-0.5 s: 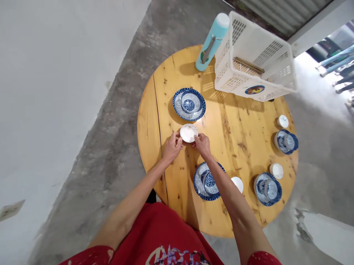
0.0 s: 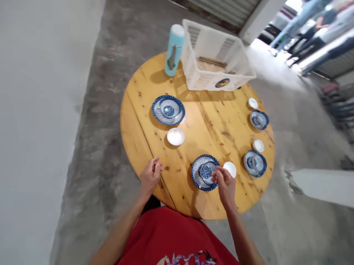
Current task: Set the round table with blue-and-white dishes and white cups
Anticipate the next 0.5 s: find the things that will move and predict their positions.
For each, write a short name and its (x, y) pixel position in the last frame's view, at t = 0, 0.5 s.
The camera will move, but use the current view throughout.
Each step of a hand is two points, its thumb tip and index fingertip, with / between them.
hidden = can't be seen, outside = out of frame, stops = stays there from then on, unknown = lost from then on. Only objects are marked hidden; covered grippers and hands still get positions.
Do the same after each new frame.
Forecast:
left hand: (158, 163)/(159, 159) (171, 178)/(172, 175)
right hand: (216, 171)/(214, 169) (208, 210)/(204, 205)

